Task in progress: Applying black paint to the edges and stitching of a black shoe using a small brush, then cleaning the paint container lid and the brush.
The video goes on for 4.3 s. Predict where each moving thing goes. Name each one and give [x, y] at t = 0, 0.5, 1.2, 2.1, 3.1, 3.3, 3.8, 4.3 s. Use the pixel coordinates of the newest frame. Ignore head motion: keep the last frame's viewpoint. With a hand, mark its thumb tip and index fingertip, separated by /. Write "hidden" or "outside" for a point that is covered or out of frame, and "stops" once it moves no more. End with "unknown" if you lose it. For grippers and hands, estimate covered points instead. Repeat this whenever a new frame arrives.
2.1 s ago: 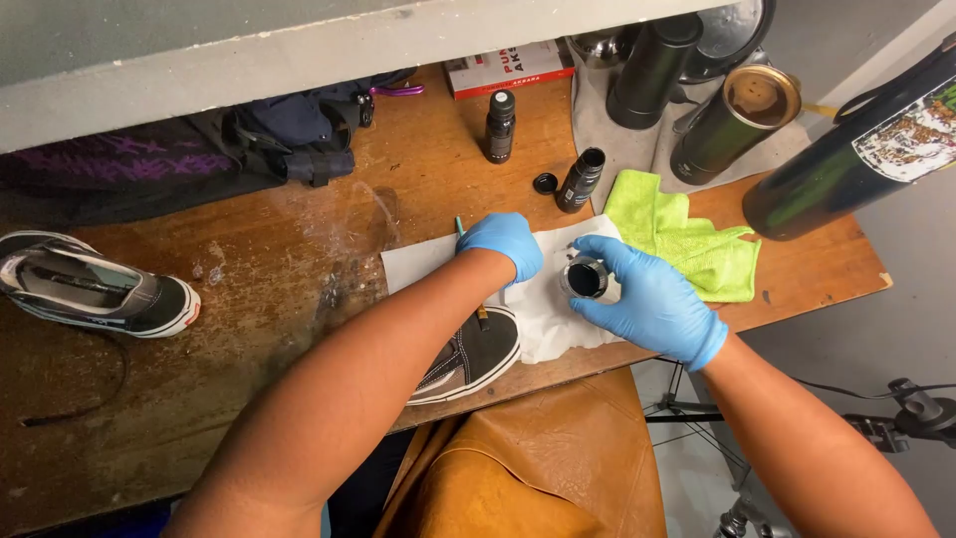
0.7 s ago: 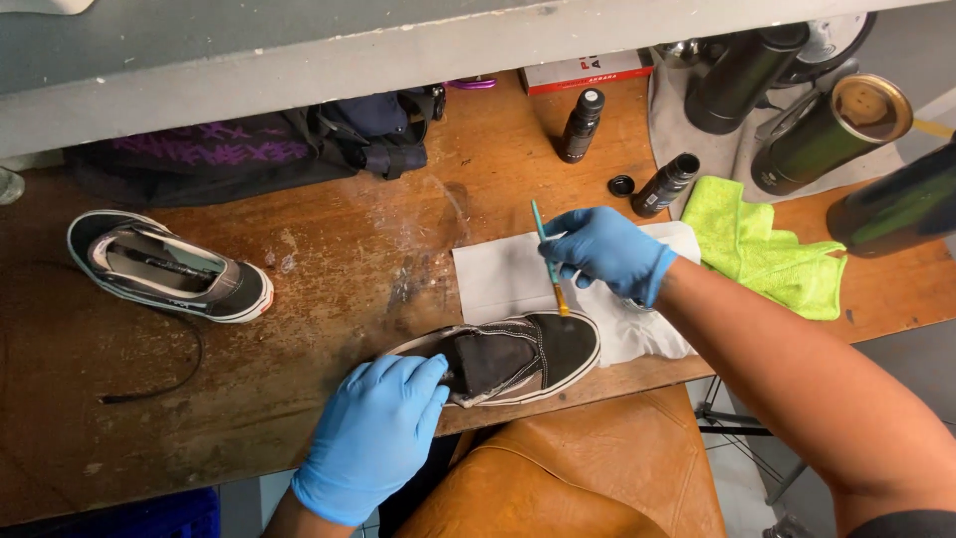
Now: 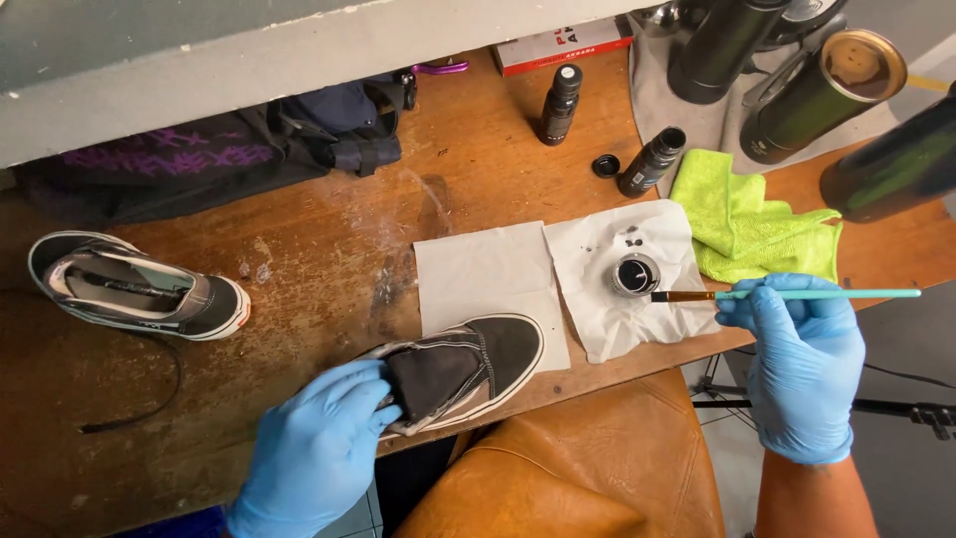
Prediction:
teal-handled paintbrush: [786, 294] [823, 287] [722, 253] [752, 265] [629, 309] [646, 306] [625, 330] [636, 332]
black sneaker with white sole: [430, 380] [495, 332] [497, 335] [504, 336] stops
left hand: [378, 403]/[389, 386] [450, 352]/[460, 341] [467, 357]/[470, 350] [477, 361]/[461, 369] [488, 366]/[491, 319] [499, 375]/[489, 321] [503, 377]/[479, 323] [504, 378]/[476, 322]
right hand: [759, 290]/[770, 289] [799, 282]/[800, 278] [700, 254]/[701, 247] [734, 257]/[727, 271] [622, 308]/[616, 301] [631, 304]/[629, 303] [607, 332]/[601, 325] [614, 336]/[610, 333]

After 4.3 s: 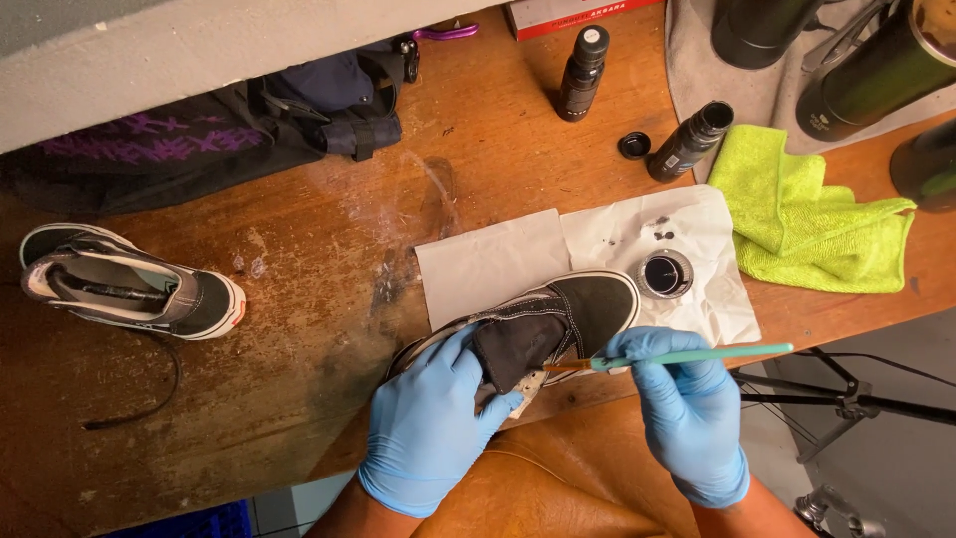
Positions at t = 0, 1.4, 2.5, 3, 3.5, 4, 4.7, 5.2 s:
teal-handled paintbrush: [665, 357] [657, 351] [638, 416] [618, 445] [804, 335] [779, 278] [649, 312] [646, 317]
left hand: [512, 396]/[482, 334] [517, 391]/[469, 387] [513, 409]/[497, 363] [506, 420]/[506, 359] [507, 400]/[454, 346] [515, 399]/[476, 310] [513, 397]/[479, 298] [513, 399]/[475, 296]
right hand: [638, 360]/[633, 356] [634, 351]/[633, 342] [627, 410]/[609, 405] [612, 461]/[592, 435] [781, 320]/[789, 317] [749, 273]/[747, 271] [635, 311]/[625, 307] [626, 320]/[616, 310]

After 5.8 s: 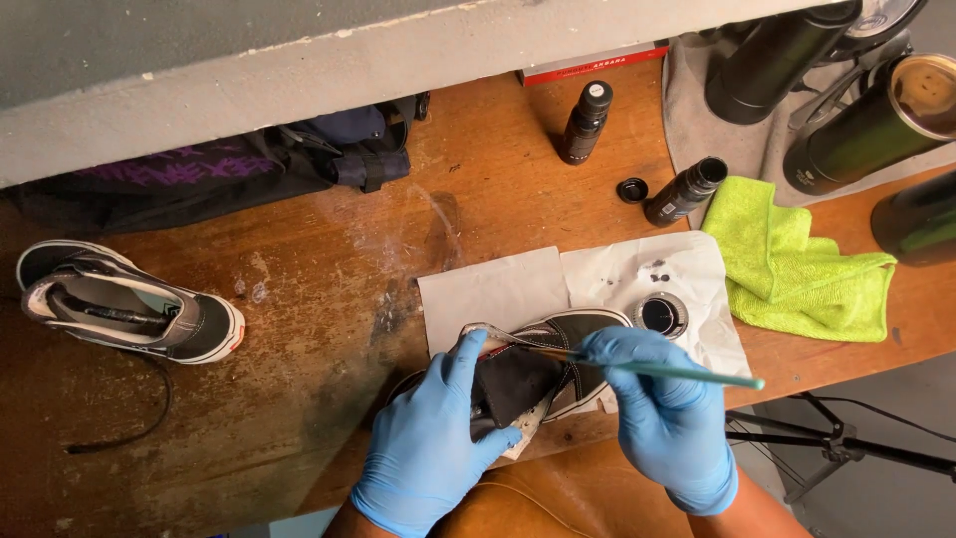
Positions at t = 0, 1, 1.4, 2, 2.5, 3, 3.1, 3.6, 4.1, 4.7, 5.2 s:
teal-handled paintbrush: [642, 368] [639, 369] [815, 329] [781, 325] [674, 352] [656, 391] [666, 381] [660, 352] [674, 347] [662, 378] [660, 370]
left hand: [512, 437]/[486, 331] [516, 437]/[483, 325] [516, 439]/[484, 332] [517, 436]/[508, 338] [518, 432]/[503, 324] [526, 424]/[497, 315] [519, 430]/[499, 317] [520, 429]/[499, 318] [520, 433]/[493, 317] stops
right hand: [616, 365]/[600, 358] [619, 373]/[605, 365] [774, 319]/[772, 321] [758, 316]/[758, 314] [660, 346]/[655, 344] [632, 388]/[619, 382] [641, 379]/[631, 368] [635, 355]/[624, 356] [648, 346]/[639, 339] [638, 377]/[620, 373] [638, 371]/[619, 368]

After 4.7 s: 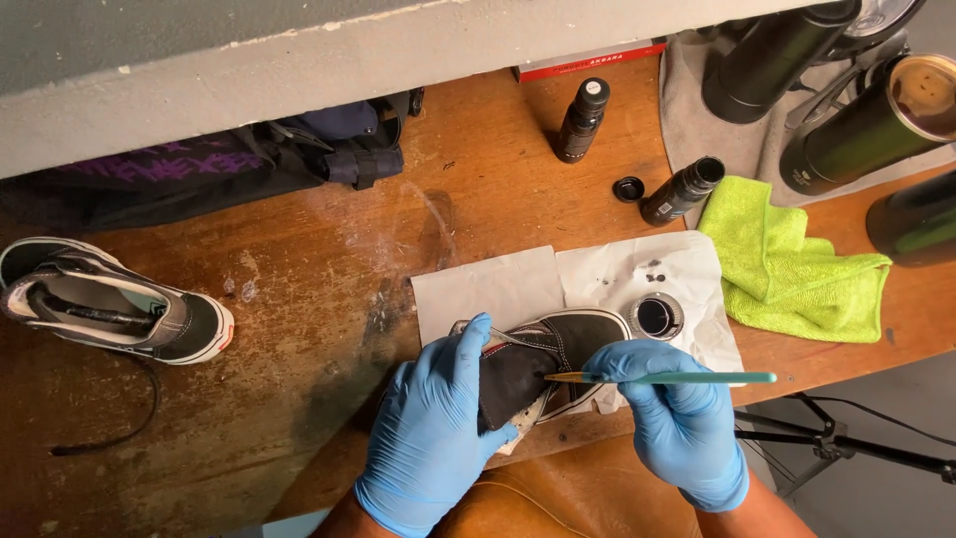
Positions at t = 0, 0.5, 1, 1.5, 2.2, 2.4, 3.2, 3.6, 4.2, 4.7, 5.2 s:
teal-handled paintbrush: [656, 378] [653, 370] [644, 368] [631, 382] [780, 309] [736, 310] [634, 348] [638, 362] [621, 353] [621, 357] [644, 370]
left hand: [512, 430]/[482, 317] [513, 429]/[483, 317] [512, 431]/[480, 316] [510, 435]/[482, 321] [508, 436]/[478, 323] [510, 431]/[482, 324] [513, 439]/[474, 330] [509, 445]/[480, 342] [513, 439]/[476, 329] stops
right hand: [631, 377]/[613, 374] [631, 371]/[612, 368] [620, 367]/[598, 363] [611, 382]/[591, 382] [747, 303]/[737, 305] [713, 309]/[708, 303] [619, 345]/[615, 341] [613, 360]/[607, 352] [587, 350]/[583, 338] [584, 351]/[582, 341] [606, 356]/[607, 348]

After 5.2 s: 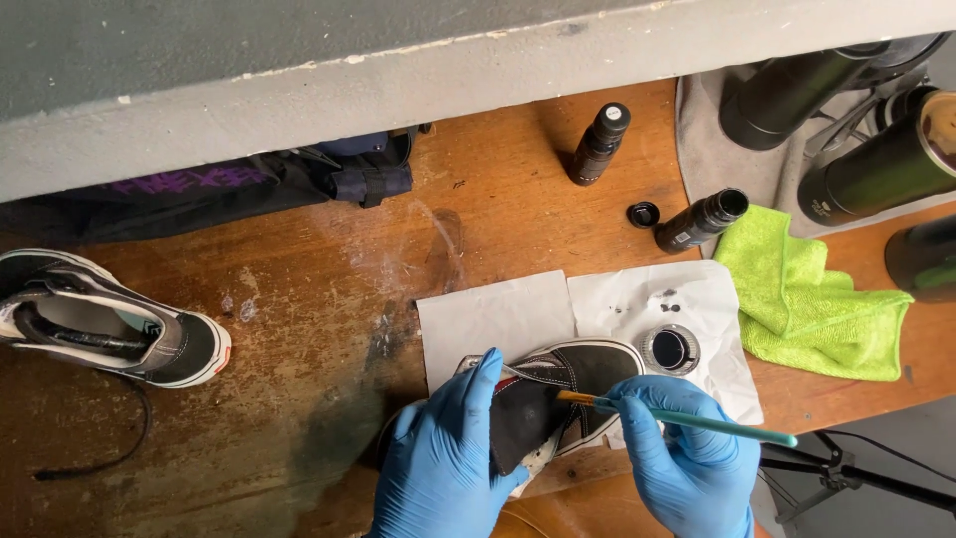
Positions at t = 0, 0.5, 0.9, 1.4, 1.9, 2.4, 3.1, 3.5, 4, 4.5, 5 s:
teal-handled paintbrush: [669, 417] [751, 426] [780, 363] [817, 373] [691, 420] [665, 413] [664, 436] [667, 427] [667, 416] [681, 402] [684, 445]
left hand: [525, 476]/[491, 358] [524, 476]/[490, 349] [522, 477]/[488, 339] [526, 477]/[502, 344] stops
right hand: [628, 399]/[629, 390] [710, 398]/[707, 410] [750, 349]/[754, 354] [783, 360]/[781, 374] [650, 403]/[651, 417] [631, 417]/[612, 410] [623, 445]/[621, 440] [629, 433]/[626, 428] [628, 414]/[613, 420] [648, 391]/[645, 399] [647, 423]/[653, 433]

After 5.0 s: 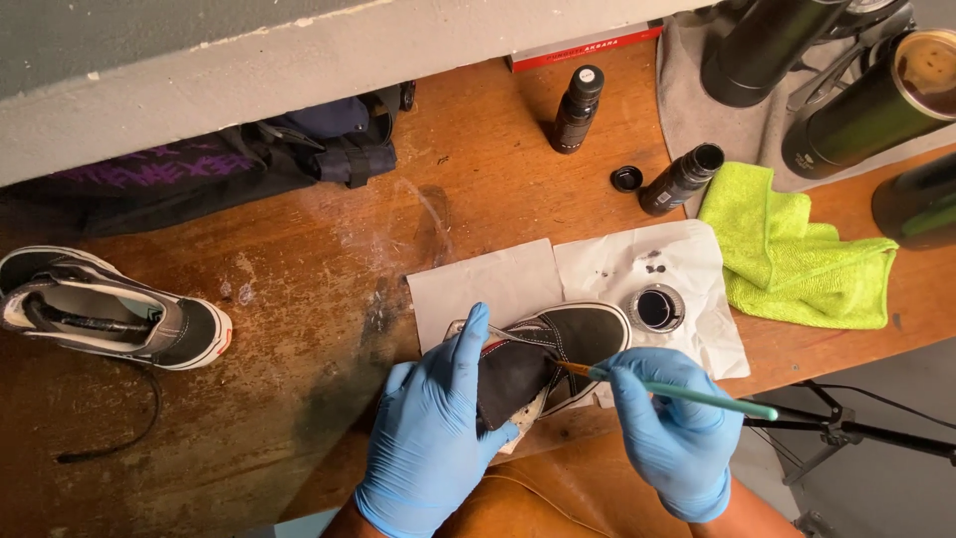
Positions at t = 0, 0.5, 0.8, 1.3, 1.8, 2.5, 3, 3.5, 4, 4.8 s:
teal-handled paintbrush: [657, 389] [818, 323] [751, 305] [743, 333] [668, 369] [637, 403] [617, 413] [609, 399] [635, 410] [674, 393]
right hand: [623, 371]/[628, 379] [781, 301]/[768, 309] [720, 294]/[727, 304] [710, 321]/[712, 334] [628, 357]/[632, 363] [600, 383]/[614, 382] [578, 394]/[589, 386] [573, 379]/[586, 372] [598, 386]/[611, 384] [635, 376]/[638, 380]

